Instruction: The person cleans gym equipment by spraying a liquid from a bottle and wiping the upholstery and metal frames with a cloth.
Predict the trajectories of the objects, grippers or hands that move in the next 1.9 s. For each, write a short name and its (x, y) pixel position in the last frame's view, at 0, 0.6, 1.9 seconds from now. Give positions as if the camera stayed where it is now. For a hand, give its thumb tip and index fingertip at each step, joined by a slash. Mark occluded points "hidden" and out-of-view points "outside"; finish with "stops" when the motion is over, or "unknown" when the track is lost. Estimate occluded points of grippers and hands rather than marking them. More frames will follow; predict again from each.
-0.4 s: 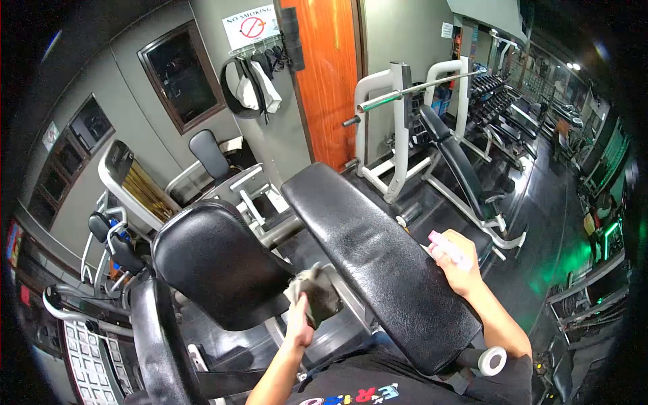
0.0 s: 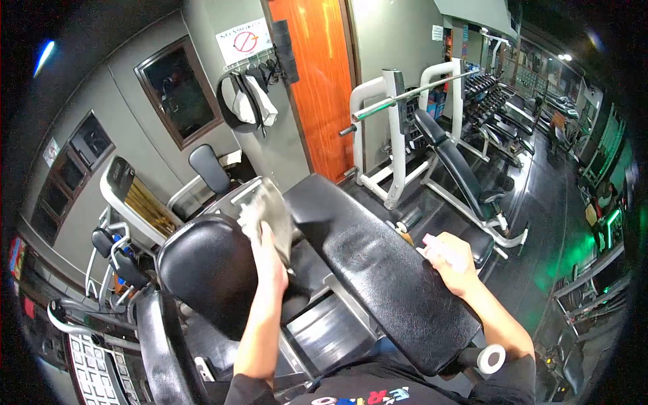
grey cleaning cloth: (269, 216) (383, 295) (444, 273)
small pink-tipped spray bottle: (442, 249) (444, 251) (511, 298)
left hand: (262, 223)/(261, 215) (381, 314)/(390, 293) (440, 294)/(449, 278)
right hand: (429, 254)/(429, 250) (430, 255)/(428, 242) (497, 306)/(503, 303)

